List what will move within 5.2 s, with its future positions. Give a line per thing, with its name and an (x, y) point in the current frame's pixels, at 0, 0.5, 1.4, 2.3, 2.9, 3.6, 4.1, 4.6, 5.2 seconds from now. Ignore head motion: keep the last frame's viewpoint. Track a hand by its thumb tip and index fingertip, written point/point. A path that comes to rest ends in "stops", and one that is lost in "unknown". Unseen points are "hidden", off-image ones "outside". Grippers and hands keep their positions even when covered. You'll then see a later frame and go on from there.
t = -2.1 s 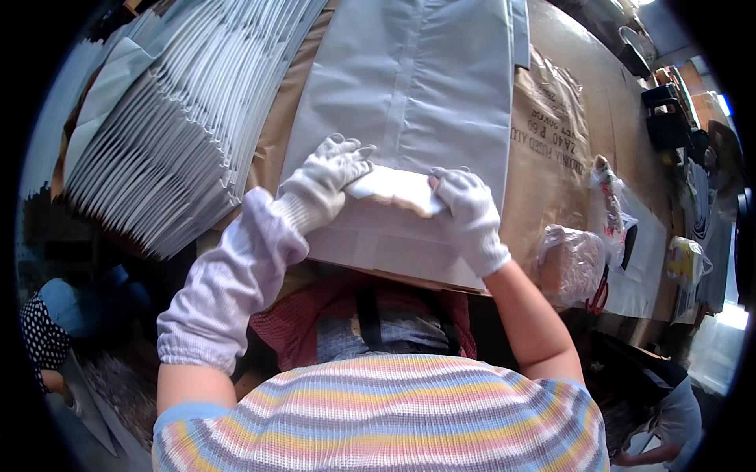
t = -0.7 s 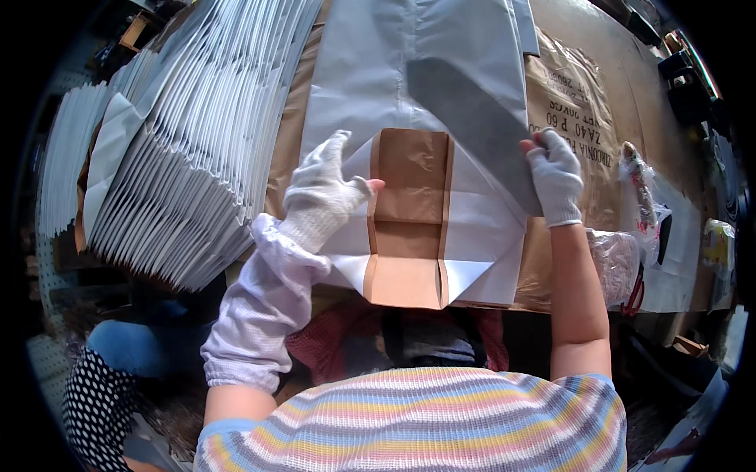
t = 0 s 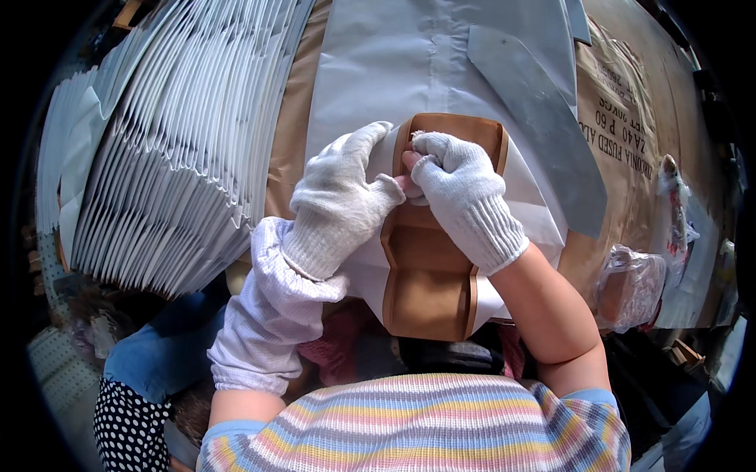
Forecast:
white paper sack with brown lining: (439, 136) (441, 133) (440, 160) (424, 193) (428, 203) (426, 207) (450, 165) (347, 42) (131, 98)
left hand: (397, 181)/(375, 127) (394, 179)/(389, 132) (435, 179)/(440, 161) (435, 175)/(457, 159) (447, 167)/(455, 156) (451, 161)/(455, 145) (348, 150)/(347, 127) (199, 43)/(219, 32) (98, 182)/(104, 177)
right hand: (407, 158)/(397, 151) (402, 166)/(400, 169) (487, 206)/(489, 175) (488, 199)/(479, 184) (472, 198)/(470, 195) (474, 224)/(457, 208) (522, 158)/(526, 135) (528, 204)/(526, 188) (164, 137)/(152, 125)

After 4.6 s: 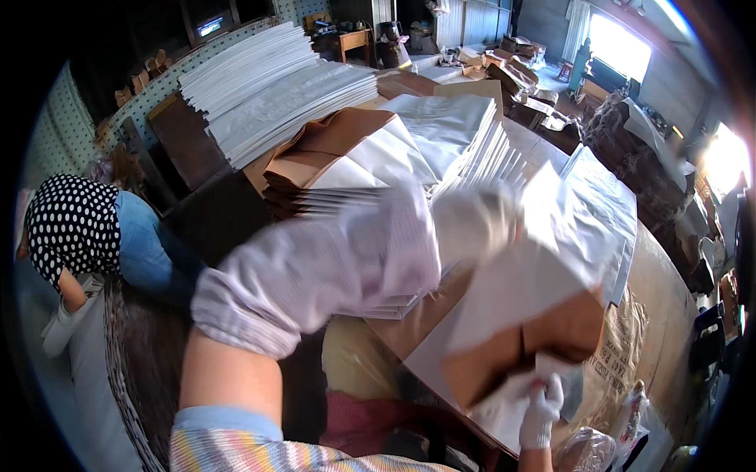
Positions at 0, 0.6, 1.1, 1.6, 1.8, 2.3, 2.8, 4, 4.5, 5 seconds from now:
white paper sack with brown lining: (537, 271) (399, 161) (440, 171) (440, 171) (440, 171) (440, 171) (440, 171) (440, 171) (440, 171) hidden
white paper sack with brown lining: (585, 236) (585, 236) (585, 236) (539, 334) (535, 329) (544, 306) (533, 303) (552, 309) (554, 315) (554, 352)
left hand: (498, 218)/(503, 219) (281, 147)/(285, 150) (413, 334)/(431, 317) (424, 325)/(450, 321) (427, 320)/(447, 320) (442, 314)/(432, 314) (445, 313)/(433, 313) (509, 336)/(519, 298) (502, 356)/(516, 328) (451, 412)/(460, 396)
right hand: (544, 383)/(546, 374) (412, 215)/(406, 197) (530, 414)/(557, 407) (545, 410)/(550, 406) (544, 414)/(546, 411) (555, 398)/(555, 398) (559, 396)/(566, 391) (536, 404)/(558, 385) (511, 388)/(529, 372) (580, 426)/(559, 395)

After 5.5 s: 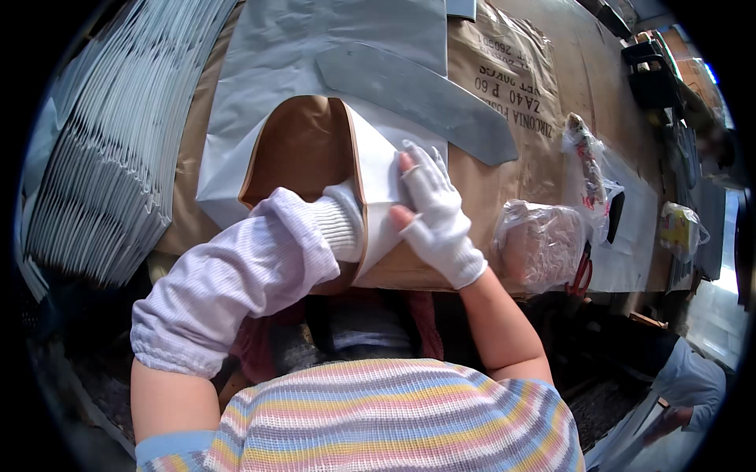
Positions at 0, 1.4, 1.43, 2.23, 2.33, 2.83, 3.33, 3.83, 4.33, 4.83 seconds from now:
white paper sack with brown lining: (331, 118) (292, 102) (287, 104) (314, 99) (319, 98) (326, 102) (326, 93) (320, 100) stops
flat gray metal template plate: (419, 97) (419, 97) (419, 97) (419, 97) (419, 97) (430, 88) (326, 201) (316, 191) (309, 192) (309, 192)
left hand: (371, 217)/(388, 177) (147, 199)/(196, 158) (145, 200)/(193, 158) (258, 209)/(244, 157) (263, 211)/(247, 157) (292, 219)/(277, 146) (274, 218)/(245, 166) (261, 243)/(254, 204) (246, 240)/(249, 204) (246, 253)/(248, 204)
right hand: (394, 207)/(406, 153) (274, 212)/(264, 202) (275, 211)/(265, 203) (300, 129)/(303, 96) (297, 130)/(297, 103) (469, 136)/(491, 108) (386, 181)/(389, 177) (373, 160)/(374, 158) (330, 209)/(325, 171) (326, 212)/(325, 172)

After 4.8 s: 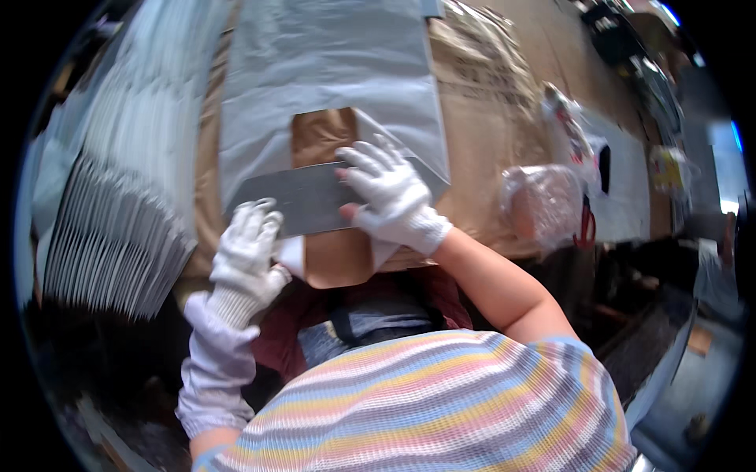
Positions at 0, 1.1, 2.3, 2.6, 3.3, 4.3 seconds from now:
white paper sack with brown lining: (331, 112) (321, 82) (328, 118) (319, 123) (312, 126) (320, 124)
flat gray metal template plate: (331, 195) hidden (420, 86) stops
left hand: (278, 262)/(275, 214) (293, 174)/(296, 155) (306, 163)/(277, 127) (295, 168)/(276, 132) (295, 170)/(282, 134) (326, 137)/(328, 135)
right hand: (350, 209)/(344, 173) (373, 168)/(367, 156) (352, 165)/(344, 143) (306, 169)/(309, 159) (288, 150)/(284, 160) (377, 144)/(352, 114)

